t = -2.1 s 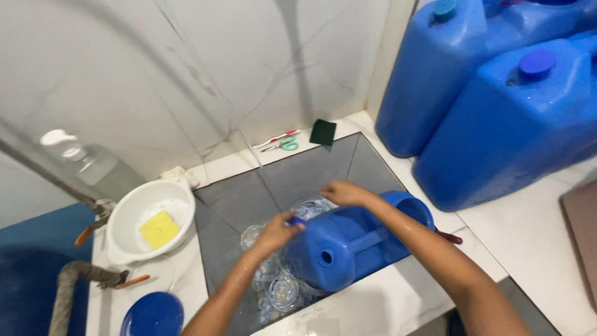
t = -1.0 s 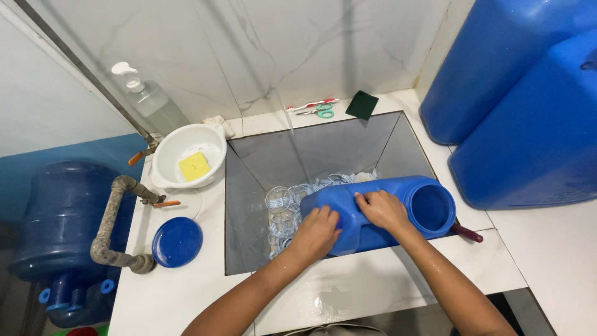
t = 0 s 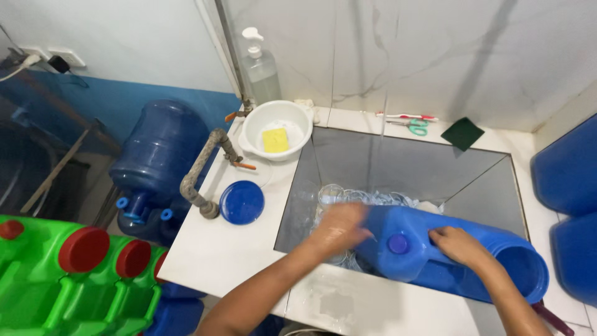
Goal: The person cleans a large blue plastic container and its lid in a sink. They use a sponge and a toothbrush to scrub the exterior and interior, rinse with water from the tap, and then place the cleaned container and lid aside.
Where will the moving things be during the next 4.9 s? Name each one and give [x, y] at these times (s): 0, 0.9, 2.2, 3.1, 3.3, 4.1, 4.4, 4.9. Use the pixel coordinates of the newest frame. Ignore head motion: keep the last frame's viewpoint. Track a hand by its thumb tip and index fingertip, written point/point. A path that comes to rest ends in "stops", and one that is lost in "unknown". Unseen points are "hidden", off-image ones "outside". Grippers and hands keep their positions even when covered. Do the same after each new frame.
blue jerrycan: [443, 257] [436, 241] [436, 241] [436, 241] [436, 241] [436, 241] [444, 235] [445, 241]
large round blue lid: [242, 202] [381, 143] [362, 123] [371, 123] [362, 118] [460, 172] [537, 256] [526, 258]
left hand: [364, 236]/[360, 218] [366, 126]/[375, 126] [361, 151]/[363, 145] [365, 154]/[378, 144] [368, 135]/[370, 125] [440, 153]/[448, 164] [472, 265]/[457, 253] [453, 261]/[452, 252]
right hand: [428, 231]/[430, 235] [377, 108]/[373, 112] [373, 112]/[373, 110] [377, 104]/[376, 110] [376, 102]/[373, 107] [443, 179]/[456, 144] [499, 265]/[519, 228] [498, 241]/[527, 223]

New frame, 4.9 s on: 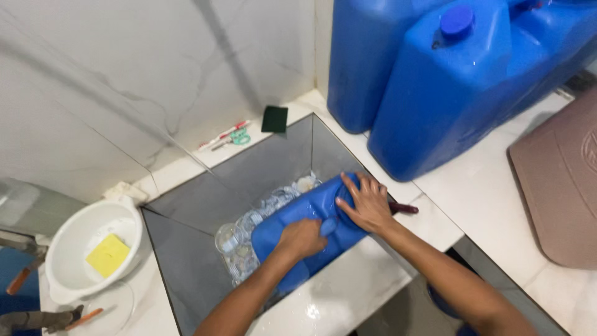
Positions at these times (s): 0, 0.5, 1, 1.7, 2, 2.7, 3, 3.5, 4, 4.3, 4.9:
blue jerrycan: [308, 229] [292, 251] [267, 244] outside outside outside hidden hidden hidden hidden hidden
small blue screw cap: hidden hidden hidden [499, 65] outside outside hidden hidden hidden hidden hidden
large round blue lid: [357, 201] [332, 222] [293, 185] outside outside hidden hidden hidden hidden hidden hidden
left hand: [322, 242]/[318, 233] [292, 264]/[290, 248] [267, 256]/[253, 242] outside outside [567, 161]/[593, 138] [362, 332]/[361, 320] outside outside outside unknown
right hand: [337, 200]/[343, 174] [328, 182]/[333, 153] [391, 176]/[386, 161] [513, 201]/[496, 184] [547, 210]/[527, 196] [443, 222]/[427, 215] [341, 290]/[330, 283] outside outside outside outside

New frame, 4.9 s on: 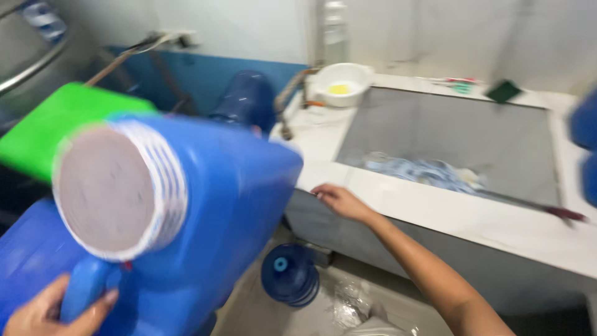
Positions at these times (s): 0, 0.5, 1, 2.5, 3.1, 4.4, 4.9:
blue jerrycan with black writing: [191, 229] [425, 124] [480, 165] [471, 168] [458, 165] stops
small blue screw cap: [293, 278] [364, 120] [435, 145] [421, 162] [410, 108] [347, 71] [379, 105]
large round pink lid: [114, 189] [481, 109] [531, 185] [526, 187] hidden [528, 188] [528, 188]
green-handled scissors: [457, 87] [457, 87] [457, 87] [457, 87] [457, 87] [404, 91] [394, 107]
white printed plastic lid seal: [166, 187] [443, 111] [503, 182] stops
left hand: [119, 292]/[108, 277] [422, 127]/[410, 116] [483, 164]/[488, 147] [426, 161]/[415, 169] [411, 104]/[414, 110] [350, 80]/[349, 78] [383, 115]/[384, 112]
right hand: [320, 197]/[313, 193] [543, 152]/[535, 147] [520, 152]/[526, 151] [516, 157]/[520, 157] [412, 95]/[410, 98] [398, 101]/[405, 110] [400, 117]/[387, 133]

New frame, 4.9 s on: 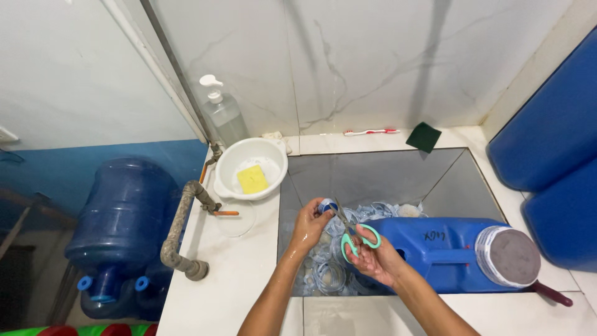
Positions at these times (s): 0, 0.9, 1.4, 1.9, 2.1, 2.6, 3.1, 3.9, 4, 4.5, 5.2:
blue jerrycan with black writing: [443, 255] [443, 255] [443, 255] [443, 255] [443, 255] [443, 255] [383, 252] [354, 253] [353, 254] [355, 255] [359, 254]
small blue screw cap: [326, 207] [340, 227] [347, 217] [361, 234] [366, 241] [289, 230] [253, 244] stops
large round pink lid: [511, 256] [511, 256] [511, 256] [511, 256] [511, 256] [511, 256] [511, 256] [372, 257] stops
green-handled scissors: [354, 234] [353, 226] [363, 211] [365, 195] [370, 186] [497, 202] [443, 219] [382, 234] [368, 233] [388, 177] [356, 227]
white printed plastic lid seal: [484, 250] [484, 250] [484, 250] [484, 250] [484, 250] [484, 250] [484, 250] [376, 282] [389, 278] [391, 251] [395, 260]
left hand: [331, 210]/[331, 202] [350, 234]/[351, 221] [356, 221]/[352, 203] [363, 234]/[355, 204] [365, 243]/[361, 211] [293, 230]/[283, 219] [315, 229]/[313, 221] [356, 243]/[358, 231] [354, 258]/[351, 244] [372, 256]/[353, 245] [365, 272]/[344, 262]
right hand: [359, 224]/[351, 251] [357, 232]/[358, 217] [363, 216]/[366, 204] [365, 200]/[369, 189] [372, 190]/[377, 179] [492, 202]/[504, 202] [443, 229]/[450, 220] [371, 237]/[375, 228] [360, 234]/[362, 222] [386, 175]/[372, 180] [344, 229]/[344, 227]

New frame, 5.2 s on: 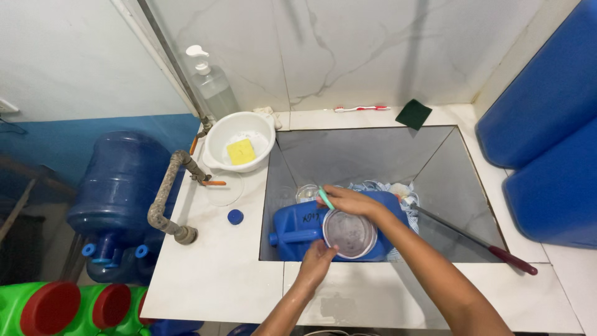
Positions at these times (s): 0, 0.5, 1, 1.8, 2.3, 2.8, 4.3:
large round pink lid: [349, 232] [344, 232] [321, 217] [307, 203] [302, 174] [269, 141] [304, 159]
green-handled scissors: [326, 198] [390, 189] [364, 188] [329, 183] [313, 153] [381, 150] [325, 117]
yellow sponge: [241, 151] [241, 151] [241, 151] [241, 151] [241, 151] [241, 151] [280, 156]
white printed plastic lid seal: [371, 235] [365, 225] [313, 194] [304, 182] [297, 163] [347, 173] hidden
left hand: [338, 244]/[320, 235] [328, 237]/[320, 246] [317, 208]/[306, 201] [313, 193]/[302, 179] [309, 172]/[299, 158] [269, 162]/[258, 154] [273, 153]/[294, 146]
right hand: [317, 201]/[320, 201] [380, 193]/[373, 185] [351, 197]/[349, 196] [329, 196]/[330, 178] [317, 160]/[319, 149] [382, 152]/[389, 149] [288, 163]/[282, 147]

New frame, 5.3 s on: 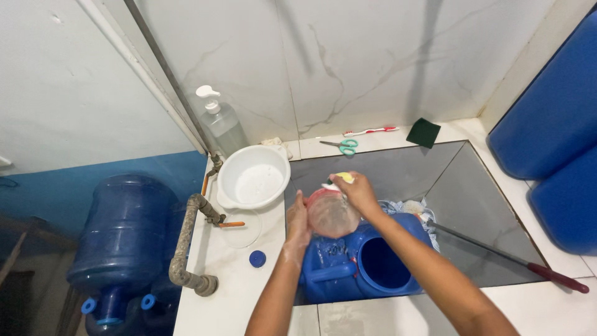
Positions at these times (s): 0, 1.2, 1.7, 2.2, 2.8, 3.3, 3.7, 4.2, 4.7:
blue jerrycan with black writing: [366, 261] [366, 261] [365, 257] [397, 231] [375, 216] [365, 214] [341, 227] [341, 234] [339, 238]
large round pink lid: [332, 213] [245, 260] [236, 259] stops
yellow sponge: [342, 178] [254, 172] [297, 170] [412, 174] [376, 181] [354, 205] [344, 190] [361, 176] [359, 175]
left hand: [300, 189]/[318, 193] [265, 262]/[246, 232] [342, 271]/[333, 258] [400, 227]/[388, 216] [374, 192]/[361, 194] [352, 194]/[337, 194] [310, 208]/[304, 217] [307, 214]/[298, 224] [304, 217]/[295, 228]
right hand: [330, 174]/[333, 179] [261, 176]/[262, 170] [305, 171]/[301, 165] [408, 188]/[407, 185] [382, 192]/[380, 179] [357, 221]/[354, 217] [348, 203]/[344, 196] [362, 182]/[359, 177] [365, 185]/[364, 183]

